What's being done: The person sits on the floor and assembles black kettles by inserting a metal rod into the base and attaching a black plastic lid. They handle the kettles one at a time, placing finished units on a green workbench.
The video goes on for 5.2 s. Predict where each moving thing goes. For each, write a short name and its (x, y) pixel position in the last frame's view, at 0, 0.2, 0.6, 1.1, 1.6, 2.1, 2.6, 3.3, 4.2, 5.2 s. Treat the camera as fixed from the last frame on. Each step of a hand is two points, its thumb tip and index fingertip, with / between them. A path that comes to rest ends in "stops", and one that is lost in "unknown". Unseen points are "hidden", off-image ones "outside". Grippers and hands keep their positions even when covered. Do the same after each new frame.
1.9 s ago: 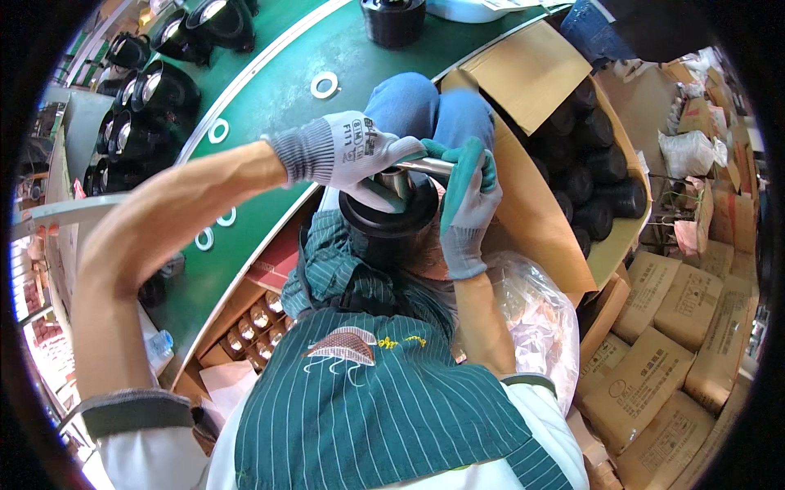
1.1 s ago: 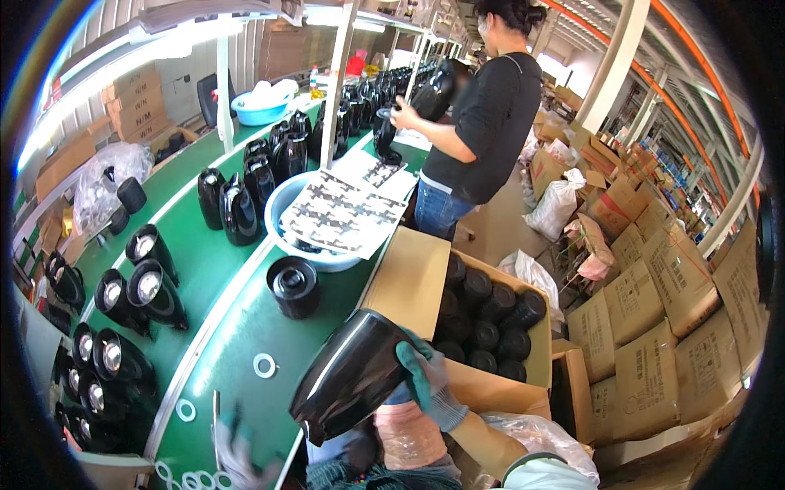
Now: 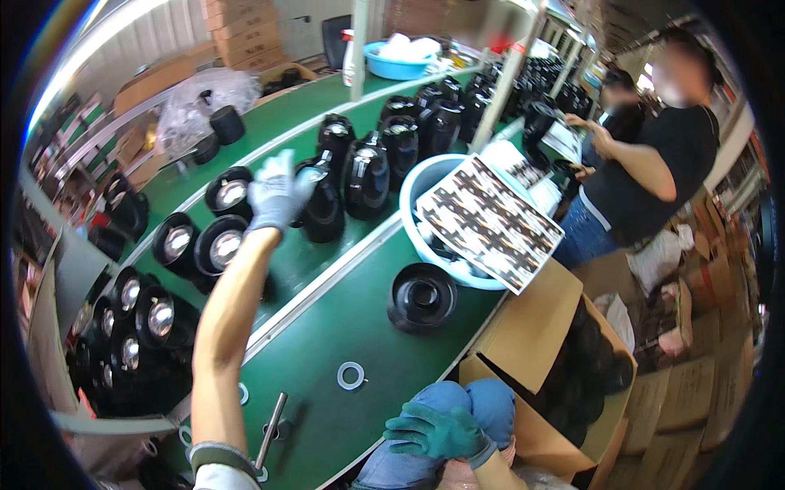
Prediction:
black kettle: (231, 195) (235, 211) (235, 148) (368, 443) (391, 456) (331, 434) (355, 430) (385, 477) outside (381, 485)
round black plastic base lid: (423, 294) (423, 294) (423, 294) (423, 294) (423, 294) (423, 294) (421, 379) outside outside outside
left hand: (312, 174)/(289, 155) (235, 190)/(236, 184) (212, 165)/(217, 141) (324, 473)/(341, 463) (339, 477)/(318, 440) (323, 446)/(333, 427) (356, 441)/(371, 420) (364, 465)/(382, 445) (369, 465)/(397, 450) (347, 452)/(372, 440)
right hand: (458, 407)/(398, 411) (447, 407)/(392, 407) (431, 407)/(384, 405) (393, 479)/(395, 444) outside/(452, 460) (444, 316)/(446, 325) (446, 387)/(456, 360) outside outside outside

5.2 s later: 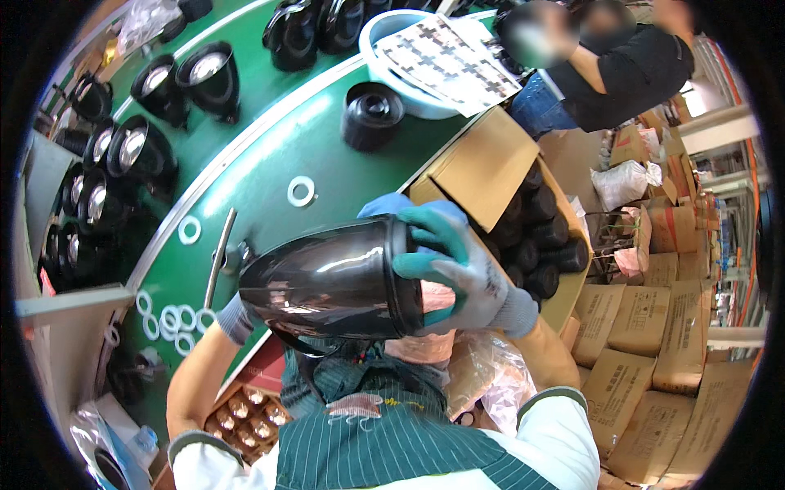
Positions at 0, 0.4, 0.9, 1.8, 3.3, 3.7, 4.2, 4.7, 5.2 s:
black kettle: (329, 284) (365, 253) (369, 254) (351, 280) (445, 288) (451, 309) (450, 301) (401, 327) (410, 327)
metal T-handle wrench: (223, 257) (223, 257) (223, 257) (223, 257) (223, 257) (223, 257) (223, 257) (346, 253) (415, 294)
round black plastic base lid: (406, 276) (447, 234) (454, 238) (449, 265) hidden hidden (510, 278) (406, 315) (412, 320)
left hand: (296, 261)/(322, 253) (308, 238)/(315, 222) (316, 252)/(308, 215) (271, 265)/(272, 232) (428, 349)/(449, 281) (469, 372)/(441, 347) (304, 314)/(282, 284) (321, 288)/(322, 248) (383, 332)/(397, 280)
right hand: (414, 338)/(404, 242) (438, 241)/(442, 179) (440, 237)/(441, 183) (458, 284)/(443, 206) (487, 258)/(457, 237) (479, 286)/(430, 262) (516, 290)/(476, 247) (473, 298)/(443, 254) (453, 246)/(418, 226)

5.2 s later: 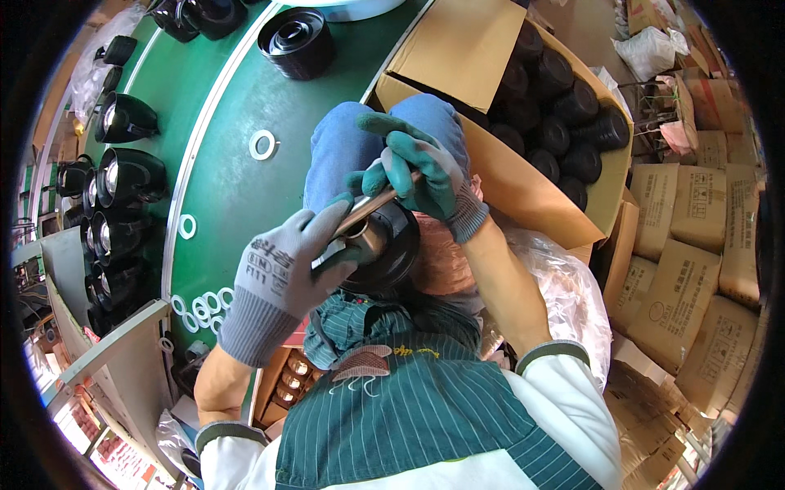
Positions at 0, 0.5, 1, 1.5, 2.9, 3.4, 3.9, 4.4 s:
black kettle: (378, 255) (372, 277) (396, 260) (367, 269) (384, 278) (369, 278) (375, 261) (297, 173)
metal T-handle wrench: (365, 214) (357, 258) (387, 226) (338, 231) (380, 246) (363, 259) (215, 229) (197, 245)
round black plastic base lid: (383, 245) (370, 269) (395, 253) (367, 260) (382, 262) (363, 268) (372, 246) (334, 92)
left hand: (348, 268)/(344, 202) (360, 204)/(371, 188) (387, 289)/(362, 225) (374, 184)/(389, 143) (393, 267)/(348, 216) (367, 285)/(372, 204) (238, 231)/(215, 232) (288, 273)/(239, 234)
right hand: (408, 139)/(358, 129) (485, 239)/(437, 300) (463, 155)/(438, 196) (422, 357)/(418, 336) (365, 191)/(374, 180) (400, 209)/(421, 216) (383, 300)/(389, 220) (375, 92)/(357, 90)

